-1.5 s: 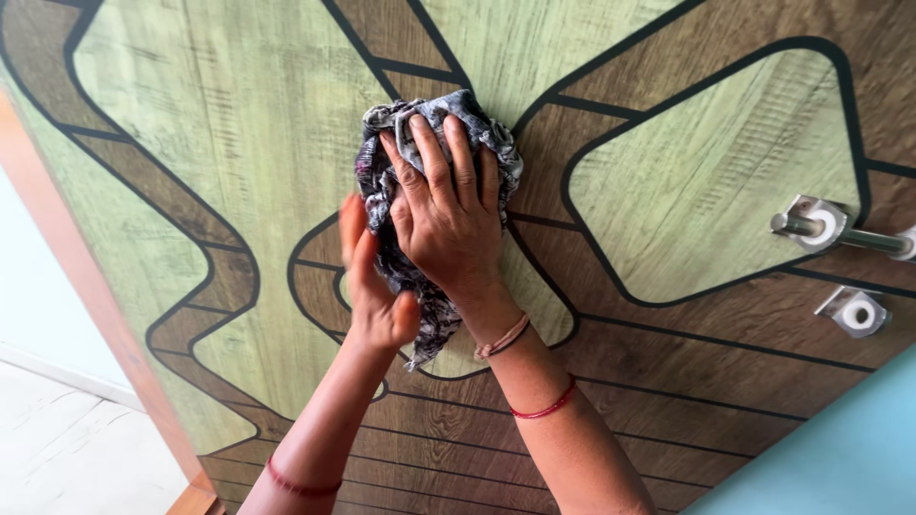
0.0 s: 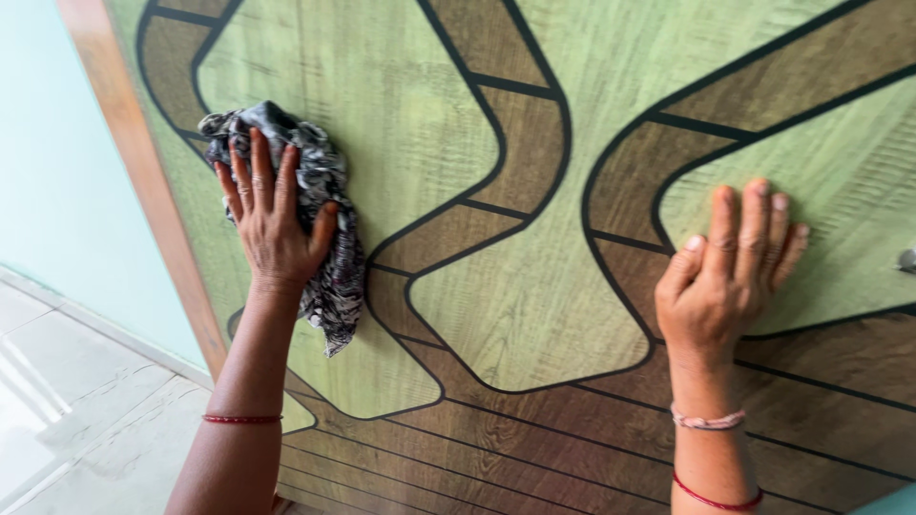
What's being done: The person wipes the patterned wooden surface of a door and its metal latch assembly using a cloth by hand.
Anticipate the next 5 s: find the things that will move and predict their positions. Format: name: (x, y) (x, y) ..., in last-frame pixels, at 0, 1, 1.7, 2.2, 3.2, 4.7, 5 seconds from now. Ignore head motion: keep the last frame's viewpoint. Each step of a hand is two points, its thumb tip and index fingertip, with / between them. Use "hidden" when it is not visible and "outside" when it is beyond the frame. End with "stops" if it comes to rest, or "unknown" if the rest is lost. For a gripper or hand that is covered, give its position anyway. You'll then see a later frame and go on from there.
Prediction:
black and white patterned cloth: (298, 203) (425, 153) (606, 204) (322, 165) (257, 94) (665, 140) (478, 118)
left hand: (333, 199)/(294, 148) (476, 149)/(438, 73) (659, 217)/(667, 142) (366, 161)/(333, 96) (273, 57)/outside (737, 144)/(753, 42) (531, 92)/outside
right hand: (700, 233)/(725, 187) (693, 233)/(716, 186) (693, 232)/(731, 184) (693, 233)/(743, 184) (687, 236)/(745, 186) (699, 237)/(754, 190) (701, 235)/(758, 187)

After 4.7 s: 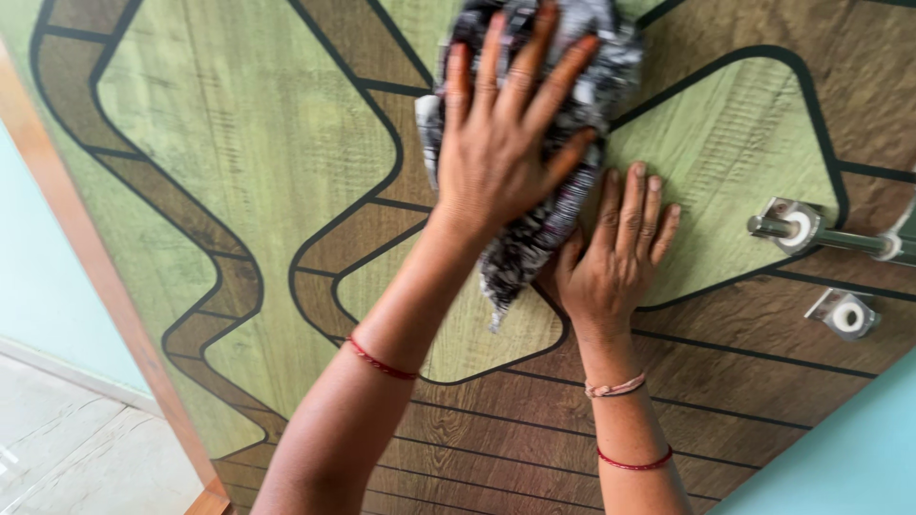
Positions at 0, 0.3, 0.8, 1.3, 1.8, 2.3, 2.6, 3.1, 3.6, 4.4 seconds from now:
black and white patterned cloth: (532, 129) (368, 117) (108, 123) (164, 143) (388, 155) (509, 194) (450, 227) (252, 231) (146, 245) (401, 281)
left hand: (594, 130)/(585, 40) (417, 91)/(369, 1) (134, 87)/(51, 29) (191, 115)/(111, 66) (447, 148)/(393, 74) (563, 202)/(545, 129) (501, 236)/(486, 173) (298, 233)/(256, 184) (181, 235)/(126, 189) (452, 283)/(426, 236)

